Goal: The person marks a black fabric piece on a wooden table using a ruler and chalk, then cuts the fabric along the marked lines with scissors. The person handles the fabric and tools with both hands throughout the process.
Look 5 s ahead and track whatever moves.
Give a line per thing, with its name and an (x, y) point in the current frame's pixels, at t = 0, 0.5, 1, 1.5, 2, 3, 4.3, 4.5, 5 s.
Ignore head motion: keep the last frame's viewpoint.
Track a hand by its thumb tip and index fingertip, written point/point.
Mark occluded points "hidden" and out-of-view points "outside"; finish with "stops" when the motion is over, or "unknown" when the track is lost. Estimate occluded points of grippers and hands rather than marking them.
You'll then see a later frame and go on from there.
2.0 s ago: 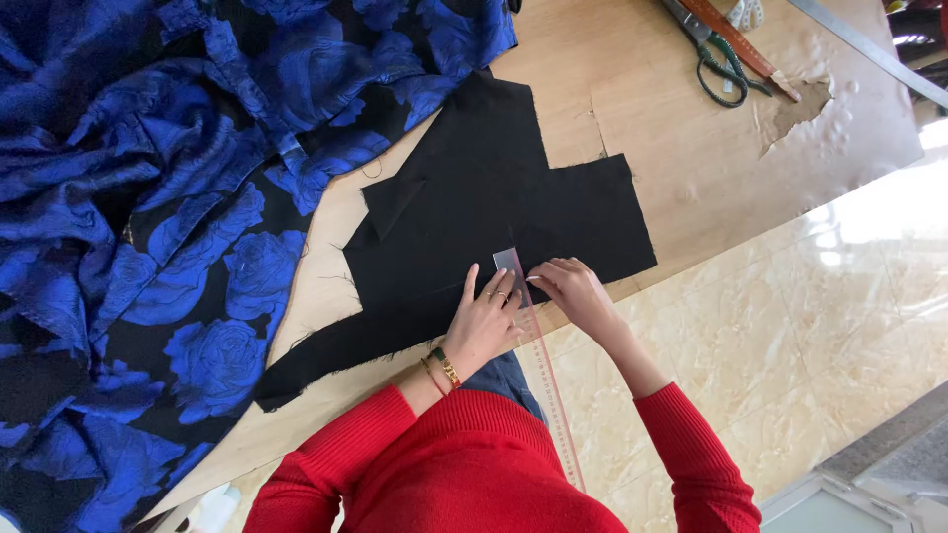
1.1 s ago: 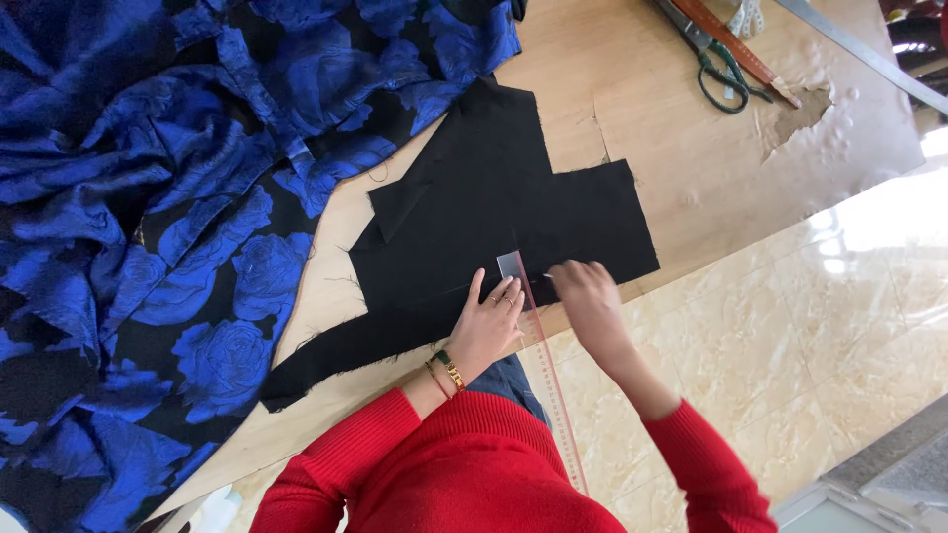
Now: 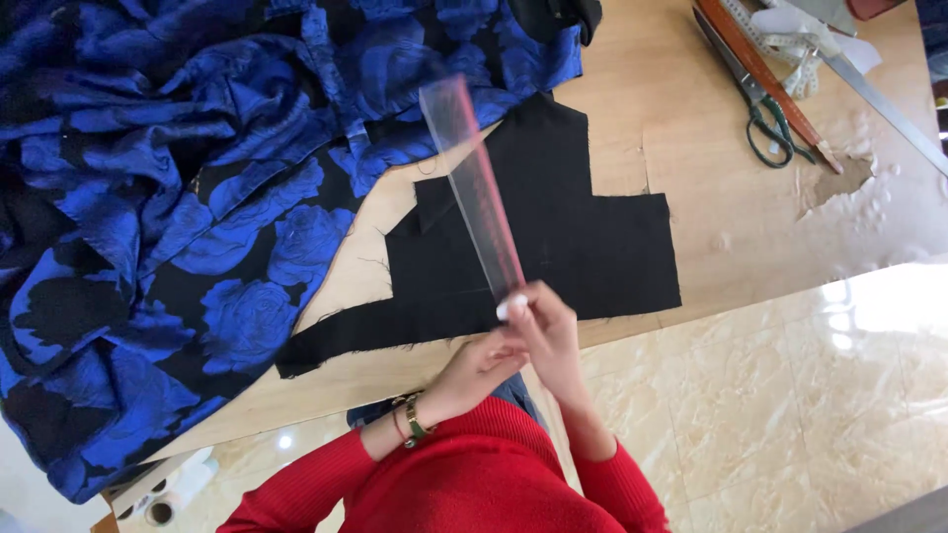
clear ruler with red edge: (492, 244) (402, 146) (324, 311) (317, 304) (319, 300) (321, 298) (416, 289) stops
white tailor's chalk: (505, 309) (569, 309) (529, 356) (513, 353) (457, 304) (462, 332) (578, 331) (579, 327) (598, 312)
left hand: (528, 362)/(537, 343) (309, 224)/(323, 259) (363, 300)/(323, 308) (364, 292)/(320, 301) (367, 290)/(327, 298) (366, 289)/(329, 295) (456, 286)/(418, 277) stops
right hand: (510, 300)/(503, 312) (579, 303)/(565, 310) (537, 348)/(527, 354) (518, 347)/(509, 350) (455, 305)/(459, 300) (459, 340)/(462, 333) (579, 330)/(578, 325) (583, 326)/(581, 320) (601, 313)/(600, 305)

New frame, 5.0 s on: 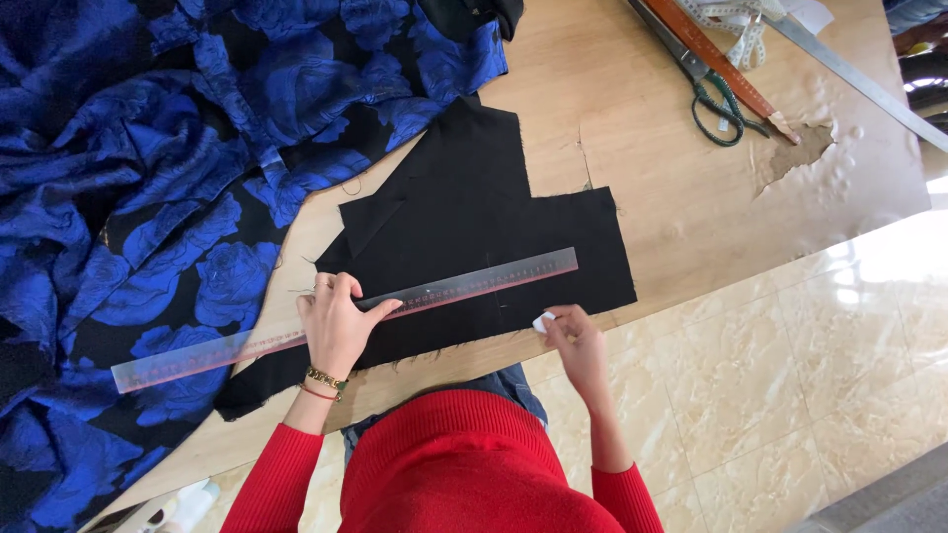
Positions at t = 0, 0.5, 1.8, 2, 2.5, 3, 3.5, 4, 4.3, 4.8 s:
clear ruler with red edge: (351, 314) (342, 315) (331, 225) (214, 227) (373, 296) (401, 363) (407, 366) (395, 350) (392, 355) (386, 357)
white tailor's chalk: (542, 321) (586, 269) (641, 267) (634, 268) (623, 273) (575, 304) (568, 310) stops
left hand: (395, 306)/(353, 299) (394, 304)/(353, 293) (264, 300)/(281, 282) (187, 307)/(225, 284) (343, 320)/(347, 325) (430, 349)/(415, 353) (433, 359)/(419, 363) (412, 346)/(395, 354) (420, 350)/(405, 355) (420, 348)/(403, 354)
right hand: (544, 322)/(544, 314) (592, 268)/(592, 264) (656, 265)/(651, 271) (649, 265)/(645, 269) (637, 271)/(633, 271) (585, 301)/(581, 304) (581, 306)/(574, 305) (578, 312)/(569, 313) stops

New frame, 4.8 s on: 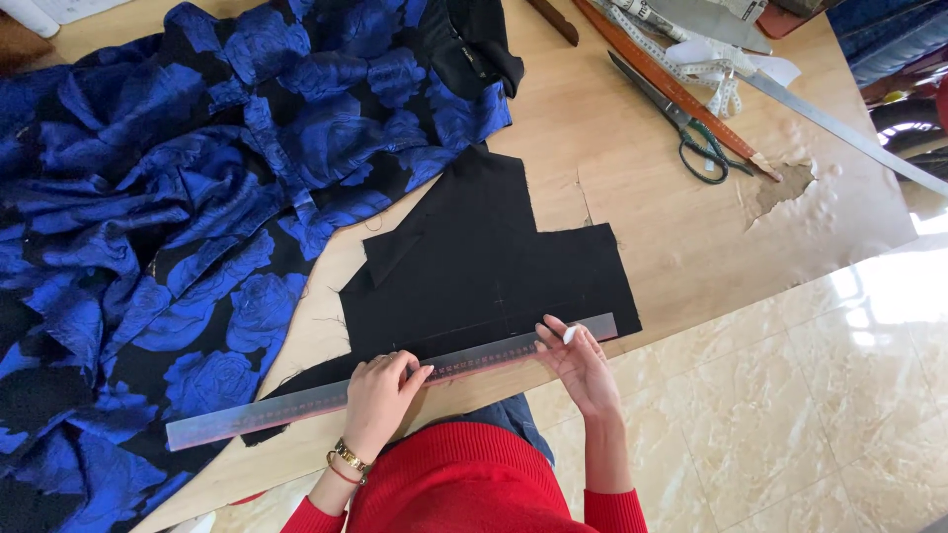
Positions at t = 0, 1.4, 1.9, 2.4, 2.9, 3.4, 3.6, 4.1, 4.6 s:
clear ruler with red edge: (397, 378) (364, 348) (294, 235) (130, 364) (291, 380) (363, 385) (403, 374) (430, 355) (429, 355)
white tailor's chalk: (570, 333) (541, 352) (534, 350) (525, 355) (481, 382) (502, 384) (530, 367) (545, 347) (544, 344)
left hand: (429, 370)/(413, 376) (382, 335)/(366, 347) (271, 301)/(278, 317) (88, 368)/(128, 363) (329, 374)/(333, 369) (360, 386)/(368, 394) (384, 391)/(400, 381) (408, 402)/(392, 363) (404, 399)/(390, 361)
right hand: (575, 331)/(567, 336) (551, 348)/(545, 347) (544, 344)/(536, 348) (535, 349)/(526, 352) (485, 382)/(485, 382) (503, 377)/(507, 380) (531, 360)/(535, 366) (546, 345)/(552, 344) (545, 339)/(551, 340)

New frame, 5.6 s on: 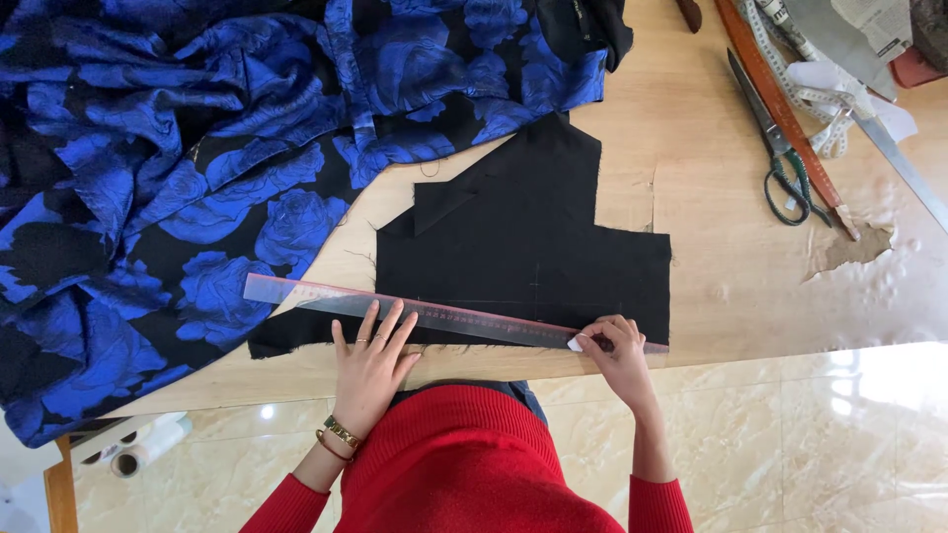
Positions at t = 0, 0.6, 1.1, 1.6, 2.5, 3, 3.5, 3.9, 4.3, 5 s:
clear ruler with red edge: (452, 320) (451, 320) (451, 316) (451, 315) (449, 321) (442, 283) (443, 281) (438, 280) stops
white tailor's chalk: (575, 343) (516, 310) (431, 290) (435, 294) (596, 357) (556, 370) (532, 367) (511, 352) (461, 322) (421, 298)
left hand: (418, 354)/(418, 316) (418, 357)/(419, 317) (432, 354)/(430, 316) (432, 352)/(432, 312) (433, 324)/(412, 311) (416, 291)/(433, 273) (415, 286)/(431, 269) stops
right hand: (578, 339)/(584, 340) (524, 310)/(522, 305) (429, 291)/(430, 287) (432, 296)/(439, 299) (602, 351)/(601, 349) (571, 374)/(568, 372) (523, 376)/(537, 366) (507, 356)/(510, 353) (463, 328)/(459, 321) (424, 307)/(423, 304)

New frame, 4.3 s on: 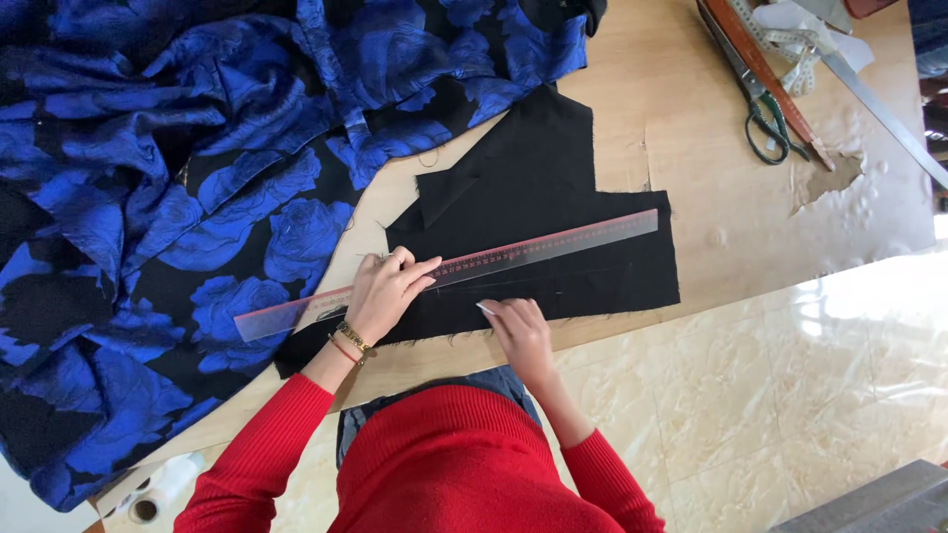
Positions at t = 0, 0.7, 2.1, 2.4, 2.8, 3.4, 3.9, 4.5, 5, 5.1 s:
clear ruler with red edge: (450, 271) (449, 271) (451, 273) (450, 272) (452, 272) (454, 271) (483, 334) (503, 328) stops
white tailor's chalk: (484, 308) (444, 290) (476, 291) (444, 298) (441, 291) (620, 250) (675, 295) (694, 245) (674, 243) (669, 249)
left hand: (432, 279)/(444, 261) (432, 282)/(440, 264) (431, 283)/(441, 261) (430, 282)/(442, 261) (432, 282)/(441, 263) (430, 282)/(443, 262) (469, 356)/(483, 327) (498, 346)/(506, 323) stops
right hand: (487, 313)/(483, 307) (449, 299)/(447, 297) (478, 292)/(479, 290) (448, 304)/(447, 303) (447, 298)/(446, 296) (625, 258)/(627, 259) (678, 301)/(679, 301) (694, 246)/(696, 247) (676, 246)/(678, 246) (671, 251)/(672, 250)

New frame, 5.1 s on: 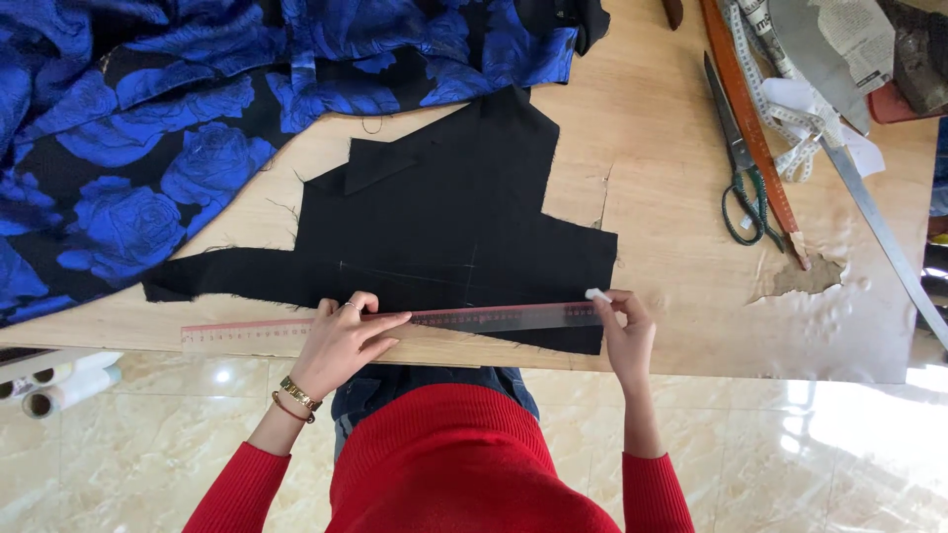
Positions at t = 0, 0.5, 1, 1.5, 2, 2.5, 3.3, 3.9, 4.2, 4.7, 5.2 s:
clear ruler with red edge: (400, 324) (479, 313) (615, 336) (705, 260) (610, 166) (567, 69) (574, 66) (570, 75) (568, 77) (550, 254) (470, 341)
white tailor's chalk: (595, 295) (527, 365) (644, 350) (756, 260) (623, 180) (561, 71) (561, 68) (560, 78) (558, 78) (581, 281) (524, 363)
left hand: (393, 341)/(404, 319) (473, 337)/(487, 315) (512, 338)/(521, 297) (469, 186)/(455, 146) (473, 165)/(460, 115) (467, 158)/(460, 100) (461, 155)/(456, 97) (462, 155)/(454, 99) (462, 158)/(454, 101) (432, 206)/(411, 174) (339, 302)/(360, 296)
right hand: (596, 297)/(598, 297) (529, 370)/(529, 362) (633, 353)/(622, 336) (747, 277)/(727, 258) (621, 184)/(627, 184) (560, 75)/(567, 71) (561, 73)/(563, 68) (559, 83)/(565, 79) (556, 84)/(561, 80) (578, 286)/(585, 279) (522, 364)/(525, 364)

